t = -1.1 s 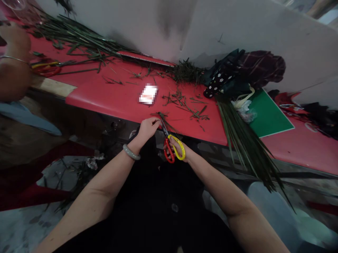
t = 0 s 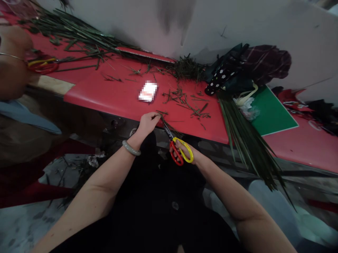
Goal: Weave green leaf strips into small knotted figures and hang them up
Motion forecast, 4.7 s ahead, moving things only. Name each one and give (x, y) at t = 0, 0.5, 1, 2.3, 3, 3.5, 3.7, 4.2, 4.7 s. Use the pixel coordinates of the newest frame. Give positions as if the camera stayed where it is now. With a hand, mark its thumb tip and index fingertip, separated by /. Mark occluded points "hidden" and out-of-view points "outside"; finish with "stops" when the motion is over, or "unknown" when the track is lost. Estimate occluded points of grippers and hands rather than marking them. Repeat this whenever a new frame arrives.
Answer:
scissors with red and yellow handles: (175, 142) (173, 139) (175, 140) (173, 138) (173, 138) (174, 138) (175, 141) (172, 157) (164, 154)
thin green leaf strip: (161, 117) (162, 118) (163, 118) (168, 121) (174, 126) (174, 125) (175, 129) (168, 130) (167, 131)
left hand: (160, 116)/(162, 117) (161, 117)/(162, 117) (161, 115)/(162, 116) (163, 116)/(164, 115) (164, 116)/(164, 115) (164, 116)/(164, 116) (163, 115)/(163, 115) (164, 115)/(164, 114) (168, 113)/(167, 113)
right hand: (175, 140)/(172, 146) (172, 136)/(168, 143) (176, 136)/(171, 146) (175, 134)/(169, 144) (176, 133)/(169, 145) (176, 134)/(169, 141) (178, 139)/(168, 140) (167, 160)/(165, 154) (161, 155)/(160, 156)

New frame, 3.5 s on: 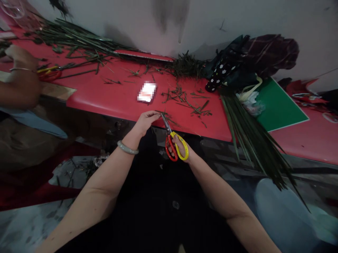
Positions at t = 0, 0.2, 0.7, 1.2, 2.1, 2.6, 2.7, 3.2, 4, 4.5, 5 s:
scissors with red and yellow handles: (172, 137) (173, 140) (172, 157) (164, 155) (181, 149) (183, 140) (183, 139) (185, 136) (187, 144) (188, 141) (191, 137)
thin green leaf strip: (172, 124) (174, 128) (167, 130) (166, 131) (184, 133) (184, 123) (184, 122) (177, 116) stops
left hand: (162, 116)/(163, 115) (161, 115)/(161, 115) (161, 114)/(162, 114) (165, 113)/(165, 113) (175, 113)/(176, 114) (175, 114)/(175, 114) (175, 114)/(175, 115) (176, 116)/(176, 117) stops
right hand: (174, 134)/(169, 141) (176, 138)/(168, 140) (167, 160)/(165, 154) (160, 156)/(159, 156) (179, 148)/(174, 151) (182, 137)/(174, 144) (183, 136)/(174, 144) (184, 132)/(178, 139) (188, 142)/(178, 147) (189, 139)/(178, 147) (192, 134)/(182, 133)

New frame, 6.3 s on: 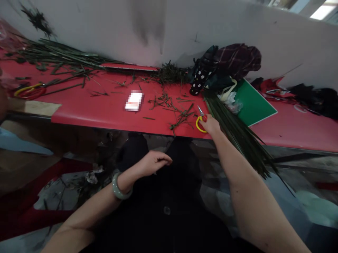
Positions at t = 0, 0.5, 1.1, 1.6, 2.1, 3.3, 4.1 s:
woven green leaf figure: (175, 126) (175, 126) (176, 123) (198, 76) (192, 65) (164, 66) (176, 60)
thin green leaf strip: (172, 162) (169, 124) (157, 97) (162, 87) (177, 96) hidden hidden
left hand: (167, 162)/(173, 163) (164, 121)/(167, 119) (153, 95)/(155, 91) (160, 86)/(162, 83) (176, 97)/(177, 97) (164, 88)/(164, 89) (169, 90)/(169, 94)
right hand: (200, 120)/(206, 116) (200, 119)/(205, 118) (181, 123)/(176, 123) (197, 88)/(194, 87) (188, 79)/(188, 80) (164, 102)/(163, 102) (168, 100)/(167, 101)

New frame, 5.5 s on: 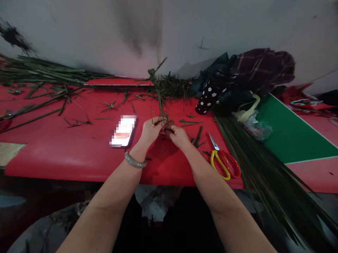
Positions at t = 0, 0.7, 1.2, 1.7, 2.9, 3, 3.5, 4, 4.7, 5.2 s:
scissors with red and yellow handles: (221, 157) (220, 159) (204, 150) (188, 148) (211, 136) stops
woven green leaf figure: (157, 90) (155, 87) (161, 84) (174, 91) (166, 97) (164, 97) (163, 107) (161, 112) stops
left hand: (166, 122)/(166, 120) (165, 121)/(166, 120) (166, 121)/(168, 120) (171, 126)/(173, 126) (167, 122)/(167, 120) (167, 121)/(166, 119) (163, 120)/(164, 118) (160, 118)/(160, 115) (161, 117)/(161, 116) (162, 118)/(162, 120)
right hand: (166, 132)/(163, 130) (219, 161)/(222, 153) (201, 154)/(198, 141) (184, 154)/(185, 140) (167, 130)/(164, 129) stops

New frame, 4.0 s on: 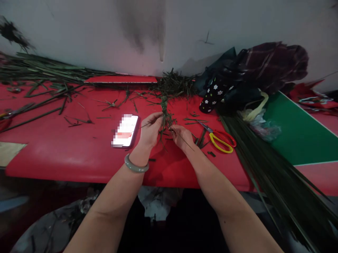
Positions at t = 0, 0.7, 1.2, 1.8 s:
woven green leaf figure: (165, 111) (166, 111) (165, 110) (171, 98)
left hand: (163, 117)/(163, 115) (165, 117)/(164, 116) (165, 117)/(165, 120) (173, 123)/(173, 120)

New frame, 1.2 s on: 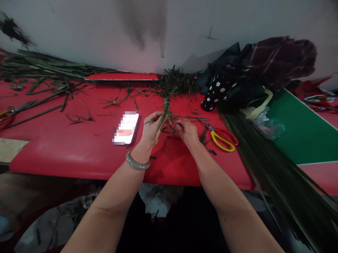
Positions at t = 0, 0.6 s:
woven green leaf figure: (166, 108) (172, 95)
left hand: (167, 115)/(166, 117) (174, 121)/(174, 118)

